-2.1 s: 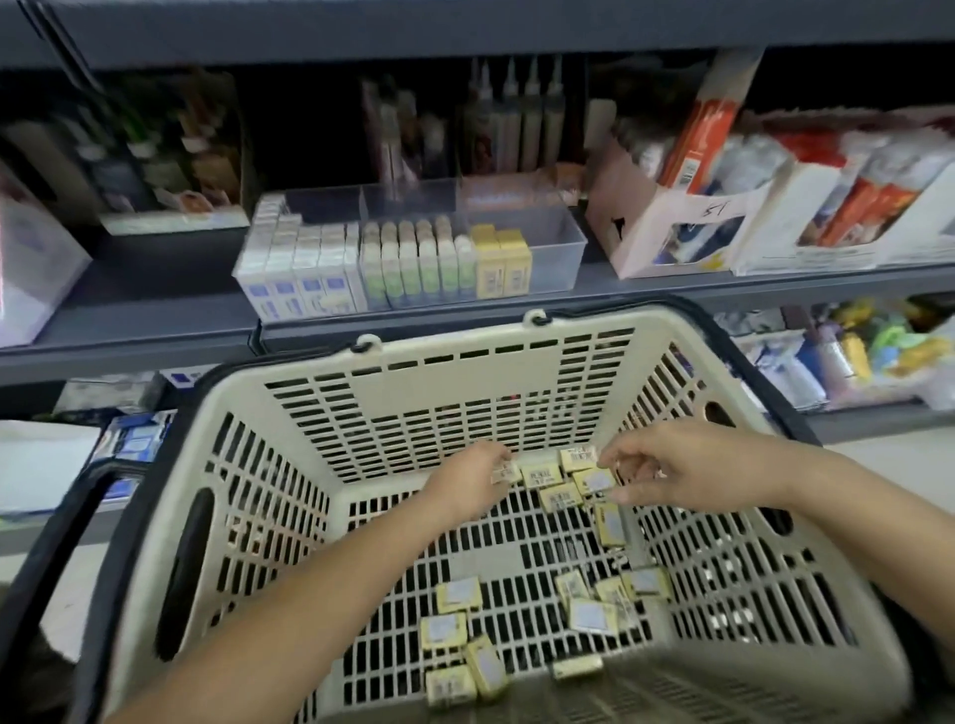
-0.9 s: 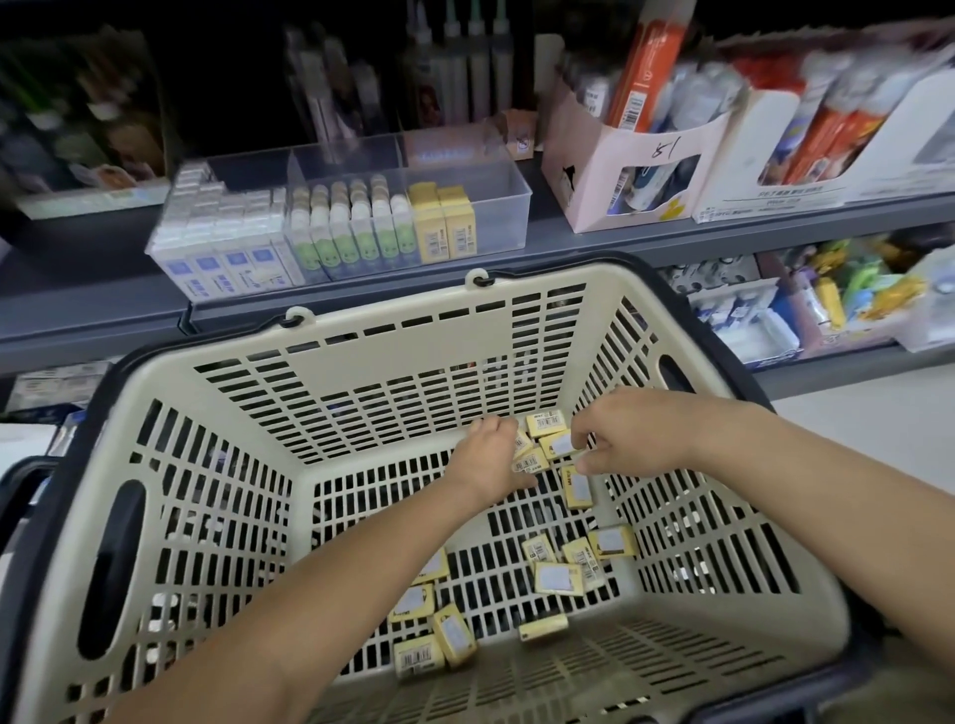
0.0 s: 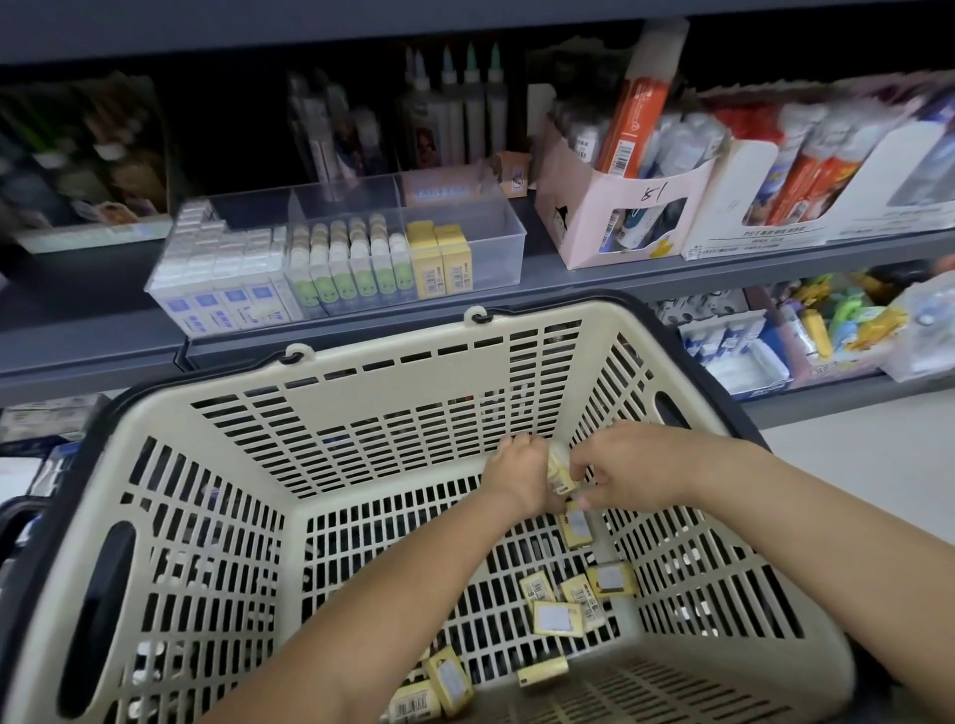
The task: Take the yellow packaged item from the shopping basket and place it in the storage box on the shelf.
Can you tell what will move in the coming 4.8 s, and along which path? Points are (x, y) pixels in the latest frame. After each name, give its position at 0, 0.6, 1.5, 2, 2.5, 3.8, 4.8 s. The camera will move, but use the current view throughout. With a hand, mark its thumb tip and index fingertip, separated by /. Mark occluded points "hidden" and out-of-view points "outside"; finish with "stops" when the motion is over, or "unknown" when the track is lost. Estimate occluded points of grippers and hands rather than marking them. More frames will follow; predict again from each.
bunch of small yellow boxes: (558, 470) (436, 530) (419, 524) (422, 470) (405, 438) (355, 265) (354, 262)
small yellow box: hidden hidden (454, 511) (475, 444) (474, 397) (455, 190) hidden
small yellow box: (575, 524) (573, 532) (444, 547) (449, 468) (451, 448) (394, 291) (396, 284)
left hand: (558, 504)/(541, 455) (438, 561)/(420, 503) (426, 555)/(416, 527) (451, 486)/(448, 449) (433, 461)/(439, 421) (387, 293)/(365, 235) (386, 286)/(368, 234)
right hand: (569, 498)/(567, 479) (550, 530)/(566, 514) (438, 537)/(438, 519) (436, 460)/(437, 444) (451, 434)/(441, 409) (463, 183)/(444, 173) (386, 214)/(393, 239)

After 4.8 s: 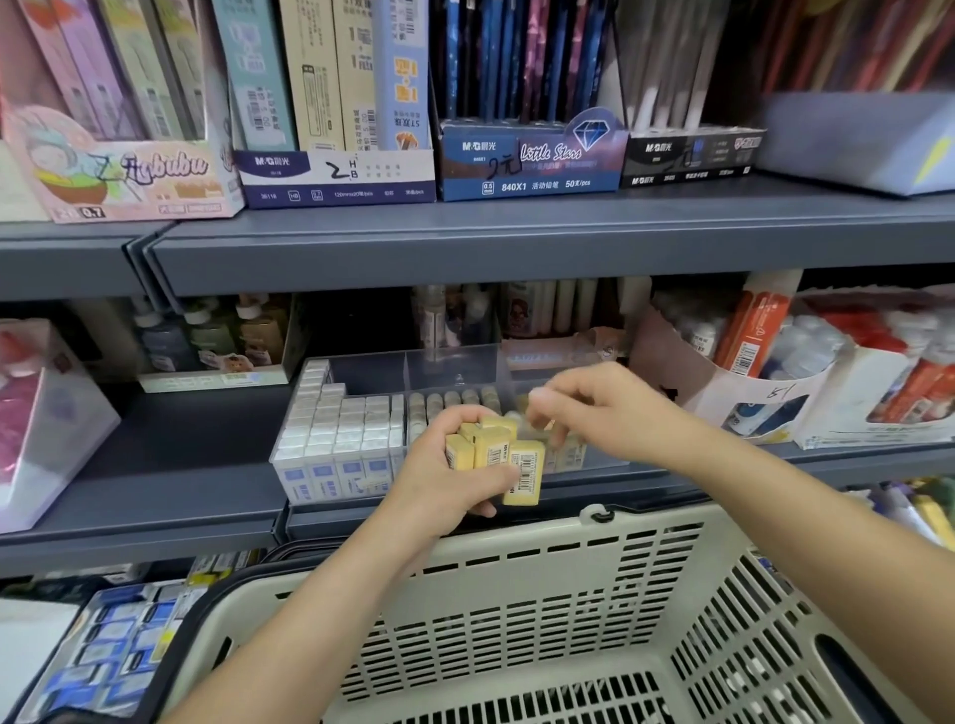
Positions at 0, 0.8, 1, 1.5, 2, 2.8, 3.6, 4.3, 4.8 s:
bunch of small yellow boxes: (480, 446) (495, 451) (500, 454) (503, 453) (509, 453) (511, 452) (504, 455) (498, 465) (504, 466)
small yellow box: (522, 472) (600, 402) (611, 407) (598, 444) stops
small yellow box: hidden hidden hidden (515, 456) (578, 419) (584, 417) hidden hidden hidden
small yellow box: hidden hidden hidden hidden (519, 450) (524, 451) (590, 400) hidden hidden
small yellow box: hidden hidden hidden hidden hidden hidden (516, 448) (534, 465) (598, 371)
left hand: (515, 476)/(503, 423) (530, 484)/(517, 427) (535, 484)/(524, 427) (540, 482)/(524, 426) (548, 477)/(526, 436) (557, 474)/(529, 436) (530, 469)/(533, 434) (536, 474)/(538, 442) (561, 470)/(545, 459)
right hand: (525, 407)/(525, 427) (604, 384)/(601, 384) (608, 390)/(601, 392) (582, 397)/(573, 404) (601, 385)/(588, 386) (558, 405)/(547, 406) (596, 394)/(584, 388) (538, 438)/(522, 431) (613, 365)/(597, 350)

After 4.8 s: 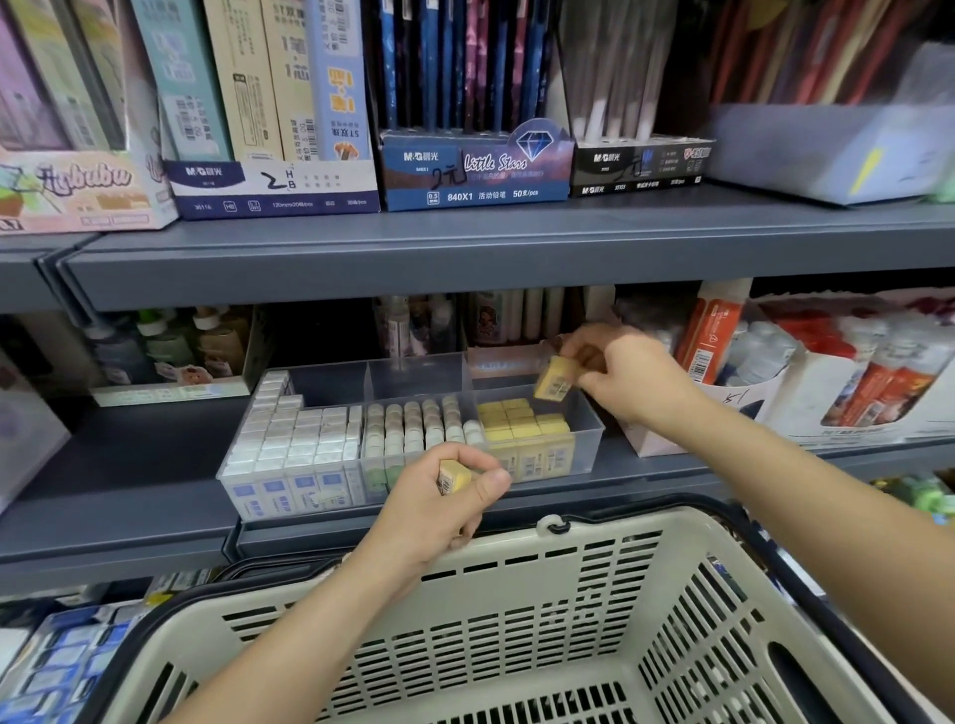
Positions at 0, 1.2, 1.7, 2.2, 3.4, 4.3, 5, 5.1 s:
bunch of small yellow boxes: (455, 478) (530, 416) (552, 372) (557, 381) hidden hidden hidden hidden
left hand: (510, 482)/(499, 470) (479, 482)/(482, 461) (475, 563)/(488, 563) (476, 571)/(491, 576) (481, 714)/(488, 722) outside outside outside
right hand: (571, 373)/(556, 358) (546, 392)/(538, 390) (564, 356)/(552, 351) (568, 367)/(561, 358) outside/(530, 723) outside outside outside

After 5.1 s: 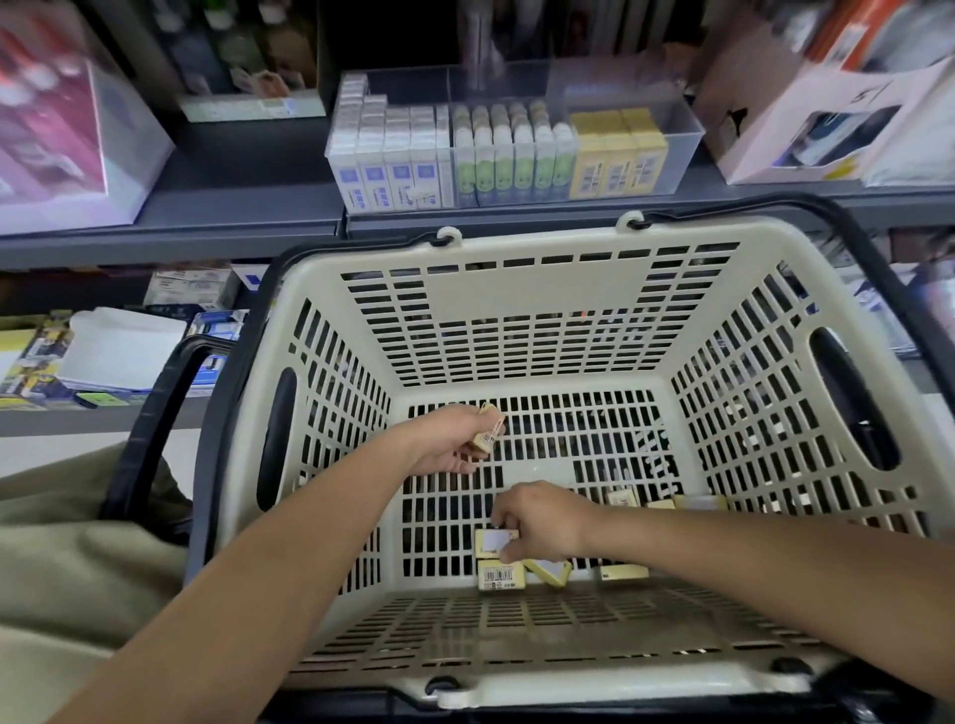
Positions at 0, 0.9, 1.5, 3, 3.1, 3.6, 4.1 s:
small yellow box: (485, 433) (476, 401) (482, 422) (507, 403) (501, 403) (506, 427) (500, 428)
small yellow box: (495, 542) (499, 420) (495, 451) (507, 419) (503, 421) (507, 442) (502, 439)
small yellow box: (501, 575) (501, 575) (500, 574) (515, 409) (511, 407) (517, 432) (507, 429)
small yellow box: (549, 569) (549, 569) (549, 569) (549, 569) (549, 569) (558, 564) (579, 553)
left hand: (496, 414)/(503, 432) (502, 409)/(497, 406) (504, 452)/(499, 431) (538, 396)/(542, 396) (533, 404)/(526, 397) (537, 439)/(519, 424) (523, 446)/(512, 420)
right hand: (498, 551)/(494, 517) (520, 430)/(515, 420) (509, 567)/(503, 544) (512, 424)/(510, 401) (518, 431)/(520, 407) (555, 566)/(532, 550) (555, 537)/(548, 526)

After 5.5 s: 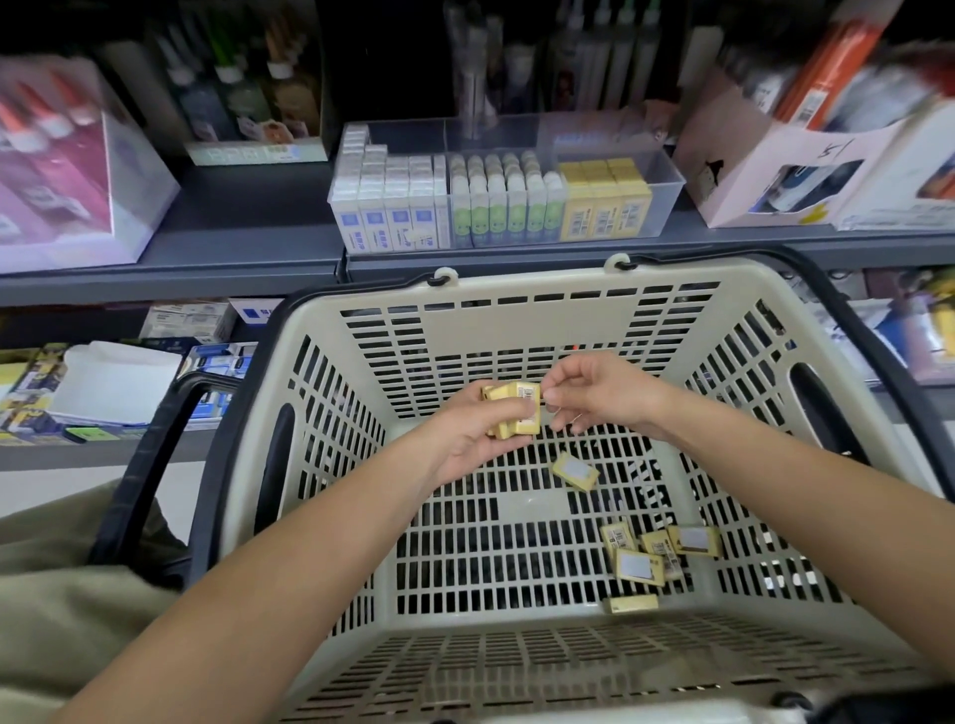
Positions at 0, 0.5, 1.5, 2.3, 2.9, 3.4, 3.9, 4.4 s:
small yellow box: (510, 403) (497, 406) (508, 183) (499, 180) (499, 178) (498, 181) (486, 168) (478, 174)
small yellow box: (513, 417) (500, 421) (517, 195) (508, 191) (508, 187) (507, 190) (502, 185) (507, 173)
small yellow box: (525, 408) (509, 410) (538, 198) (530, 191) (530, 186) (530, 189) (539, 164) (564, 144)
small yellow box: (573, 472) (567, 472) (600, 111) (575, 113) (568, 141) (567, 158) hidden hidden
left hand: (536, 415)/(520, 392) (523, 418)/(504, 391) (549, 212)/(538, 171) (541, 208)/(529, 168) (542, 204)/(530, 167) (542, 204)/(524, 167) (522, 174)/(515, 156) (518, 182)/(505, 157)
right hand: (543, 402)/(543, 402) (563, 494)/(556, 455) (618, 130)/(609, 112) (588, 112)/(581, 105) (573, 138)/(567, 125) (562, 121)/(549, 133) (547, 146)/(537, 142) (578, 124)/(570, 128)

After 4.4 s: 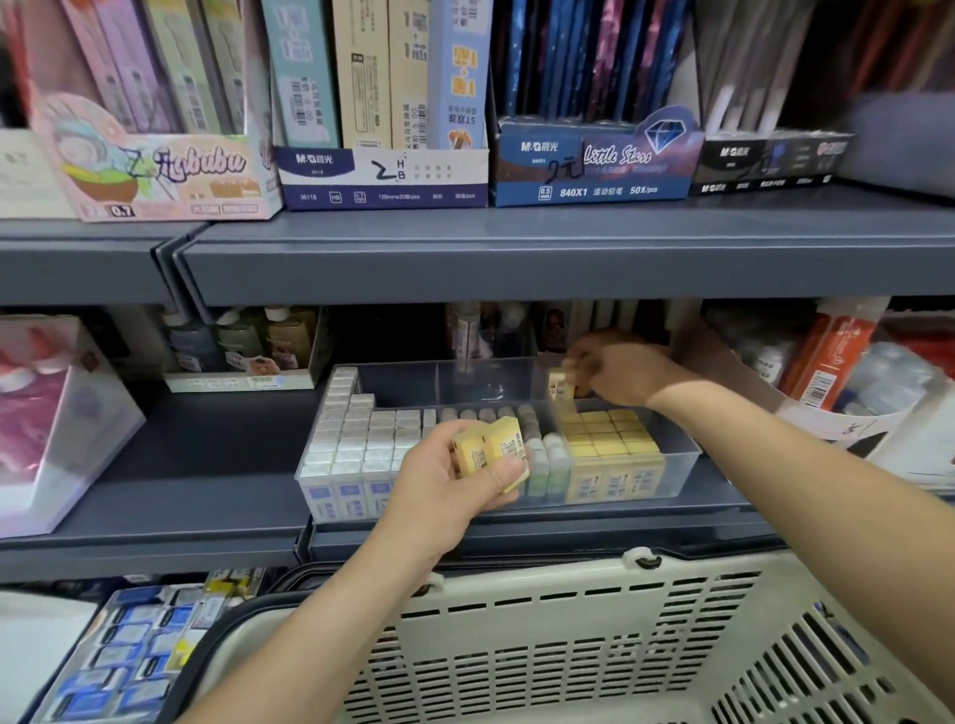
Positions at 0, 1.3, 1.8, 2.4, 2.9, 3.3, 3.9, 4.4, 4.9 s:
small yellow box: (472, 451) (465, 420) (477, 424) (574, 358) (563, 383) hidden hidden hidden hidden
small yellow box: (504, 451) (563, 378) (561, 398) stops
left hand: (518, 465)/(501, 430) (466, 424)/(467, 395) (474, 428)/(463, 399) (485, 455)/(471, 410) (483, 470)/(476, 432) (482, 470)/(475, 435) outside outside outside
right hand: (574, 370)/(566, 372) (575, 356)/(565, 354) (537, 356)/(530, 362) (592, 339)/(582, 329) (569, 373)/(552, 377) (589, 359)/(567, 354) outside outside outside

